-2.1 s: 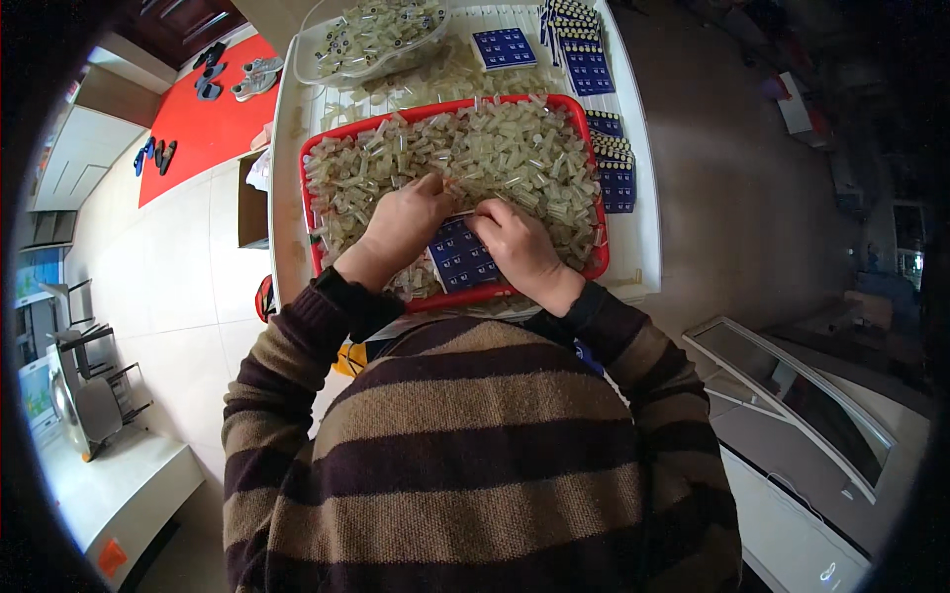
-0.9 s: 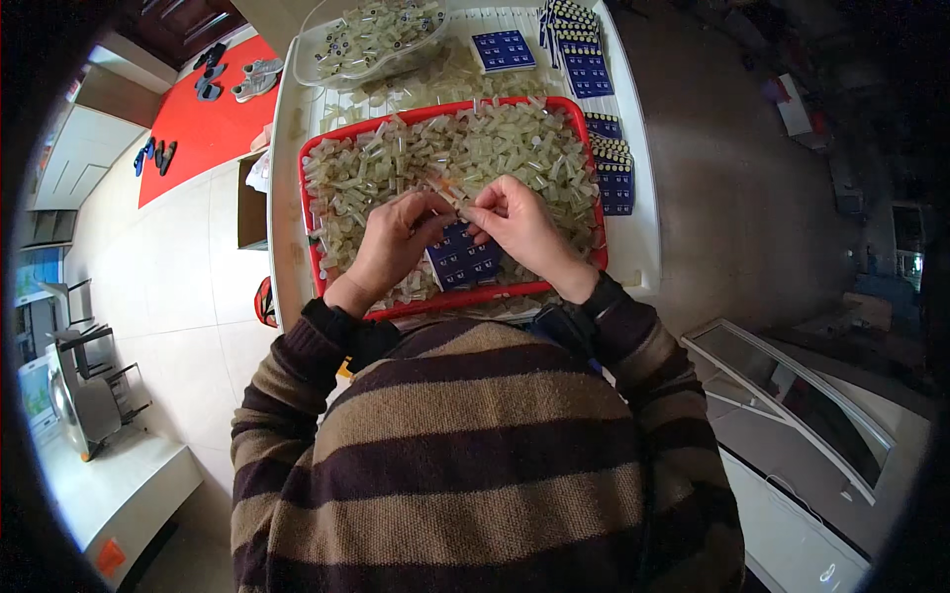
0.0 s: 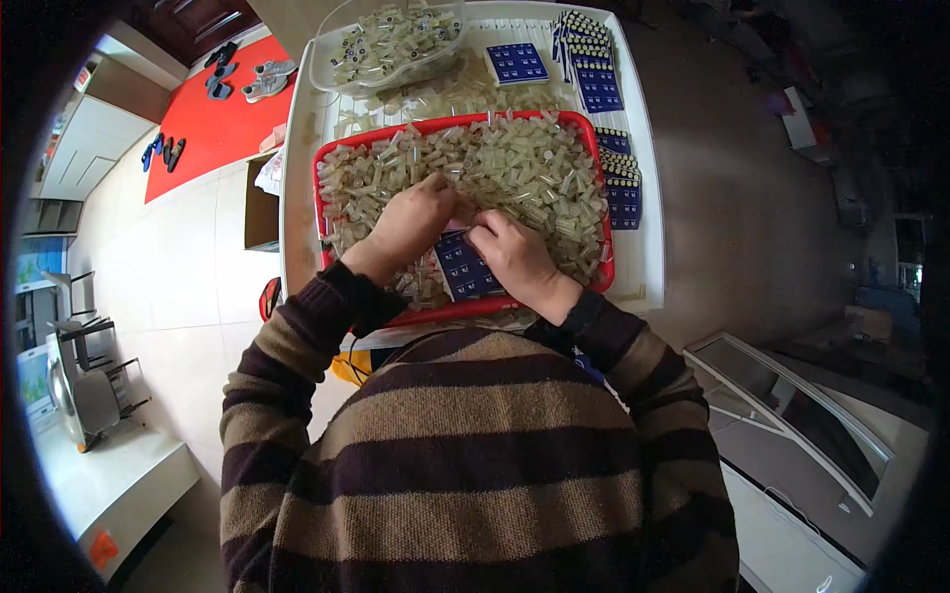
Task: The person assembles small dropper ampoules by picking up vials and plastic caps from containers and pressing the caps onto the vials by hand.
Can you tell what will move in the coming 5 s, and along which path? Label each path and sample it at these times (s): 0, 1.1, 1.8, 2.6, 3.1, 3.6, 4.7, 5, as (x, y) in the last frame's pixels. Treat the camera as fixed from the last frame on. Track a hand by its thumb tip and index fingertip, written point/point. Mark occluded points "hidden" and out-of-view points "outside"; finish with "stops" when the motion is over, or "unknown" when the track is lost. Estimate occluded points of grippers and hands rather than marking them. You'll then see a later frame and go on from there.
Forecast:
right hand: (480, 242)/(477, 235) (478, 231)/(481, 223) (471, 233)/(472, 230) (467, 236)/(469, 237) (463, 234)/(469, 234) (467, 223)/(468, 221) (471, 241)/(470, 234) (466, 242)/(466, 234)

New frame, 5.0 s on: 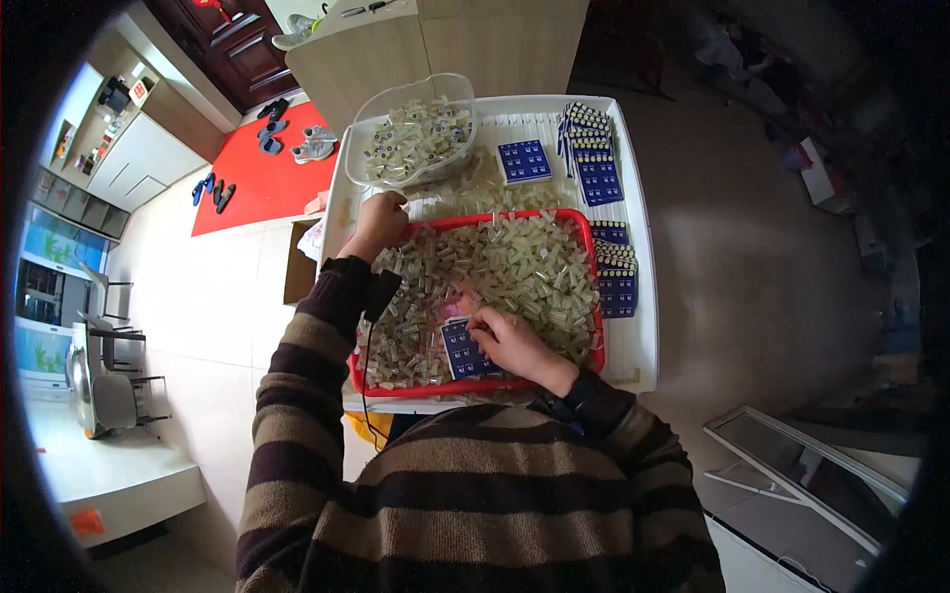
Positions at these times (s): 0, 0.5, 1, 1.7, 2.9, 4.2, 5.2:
left hand: (404, 213)/(405, 207) (422, 151)/(418, 131) (452, 156)/(451, 151) (435, 291)/(435, 283) (461, 344)/(457, 336) (424, 249)/(424, 235) (449, 337)/(452, 330)

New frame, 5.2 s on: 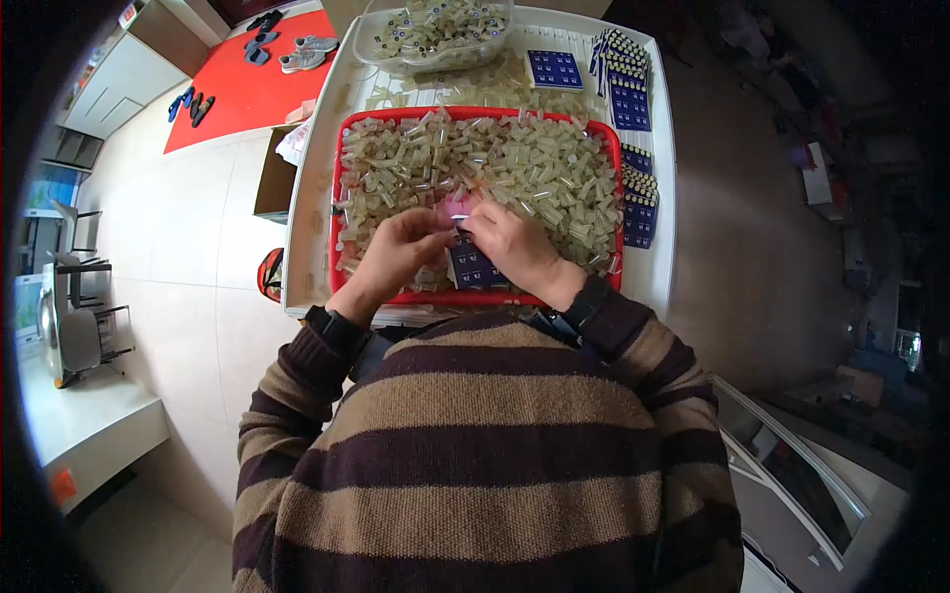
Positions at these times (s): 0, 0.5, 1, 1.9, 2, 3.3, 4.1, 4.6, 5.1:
small translucent vial: hidden hidden hidden hidden hidden (440, 231) (451, 224) (459, 220) hidden
left hand: (447, 236)/(449, 230) (444, 235)/(451, 229) (444, 238)/(451, 230) (457, 191)/(446, 188) (458, 191)/(445, 189) (437, 243)/(433, 235) (443, 239)/(443, 226) (447, 233)/(447, 222) (517, 113)/(532, 86)

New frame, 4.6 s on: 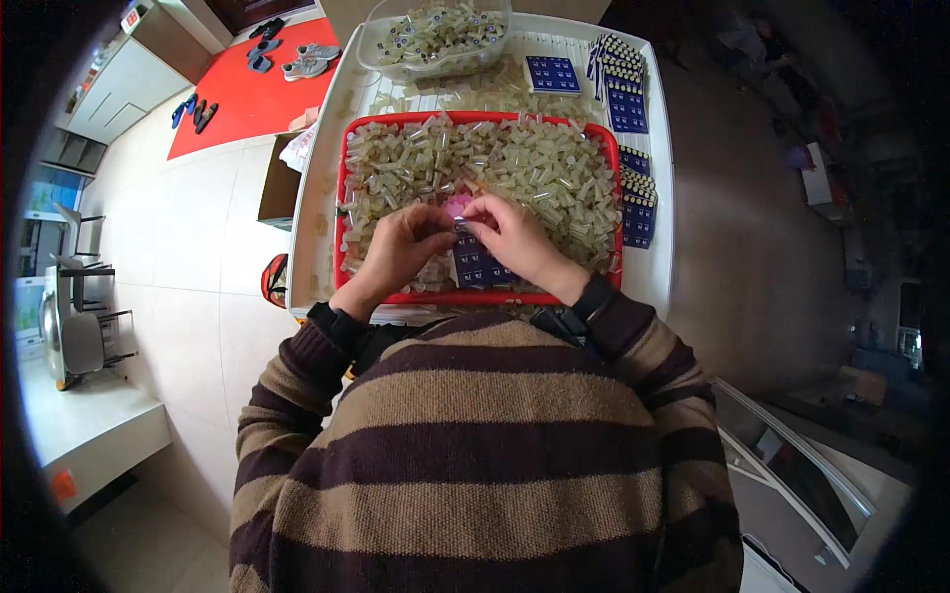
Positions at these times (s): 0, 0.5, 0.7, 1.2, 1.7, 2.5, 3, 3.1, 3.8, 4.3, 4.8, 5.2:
blue sticker sheet: (481, 258) (476, 258) (484, 257) (509, 256) (638, 218) stops
left hand: (447, 235)/(447, 224) (512, 113)/(526, 88) (635, 392)/(664, 391) (533, 346)/(572, 324) (463, 242)/(469, 212) (462, 243)/(464, 216) (464, 242)/(466, 222) (465, 242)/(465, 223) (468, 232)/(471, 221) (463, 235)/(464, 233) (455, 231)/(453, 224) (456, 230)/(451, 224)
right hand: (465, 228)/(468, 216) (469, 237)/(469, 225) (476, 234)/(477, 222) (511, 217)/(506, 205) (638, 188)/(636, 181) (503, 243)/(500, 221) (501, 243)/(498, 224) (502, 244)/(498, 223) (503, 232)/(500, 219) (498, 235)/(497, 225) stops

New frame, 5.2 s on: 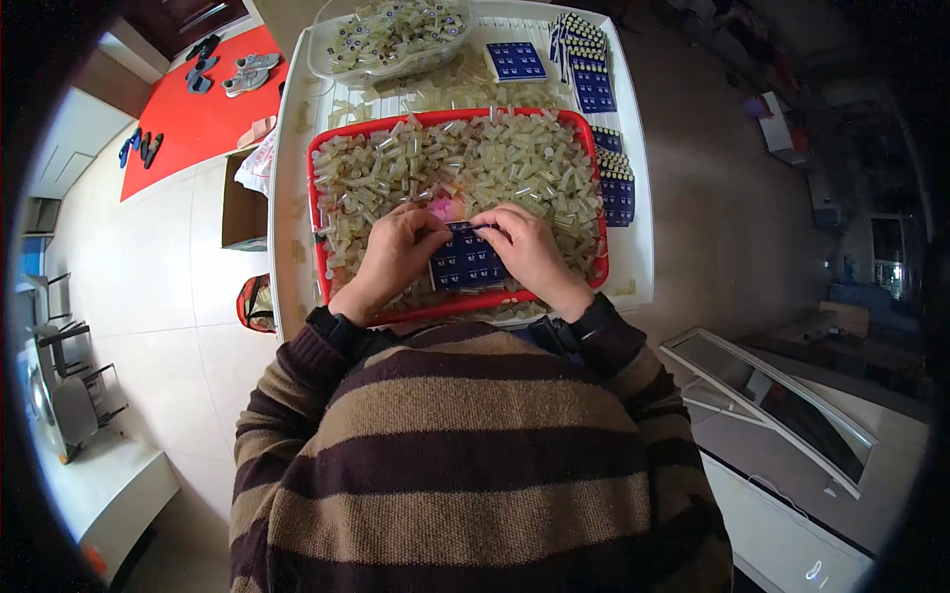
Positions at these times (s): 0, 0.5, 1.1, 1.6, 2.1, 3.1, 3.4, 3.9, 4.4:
left hand: (443, 235)/(437, 229) (438, 223)/(430, 215) (469, 238)/(469, 227) (469, 235)/(466, 227) (469, 238)/(466, 226) (469, 239)/(468, 227) (468, 237)/(465, 224) (464, 234)/(464, 220) (430, 74)/(425, 66)
right hand: (481, 229)/(481, 220) (489, 226)/(491, 220) (497, 228)/(493, 216) (501, 235)/(494, 224) (499, 236)/(495, 225) (492, 225)/(495, 217) (486, 226)/(490, 221) stops

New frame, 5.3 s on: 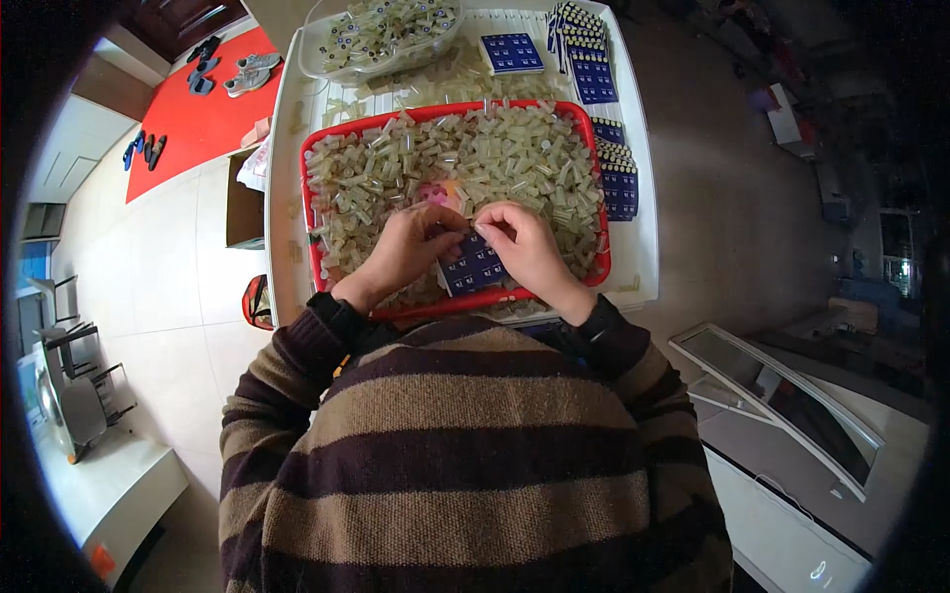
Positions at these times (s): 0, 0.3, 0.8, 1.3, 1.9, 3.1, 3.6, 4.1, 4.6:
left hand: (457, 236)/(460, 228) (457, 238)/(460, 229) (433, 170)/(437, 158) (417, 216)/(425, 211) (448, 240)/(446, 234) (416, 64)/(409, 59) (423, 199)/(417, 196) (448, 238)/(442, 227) (444, 221)/(441, 211)

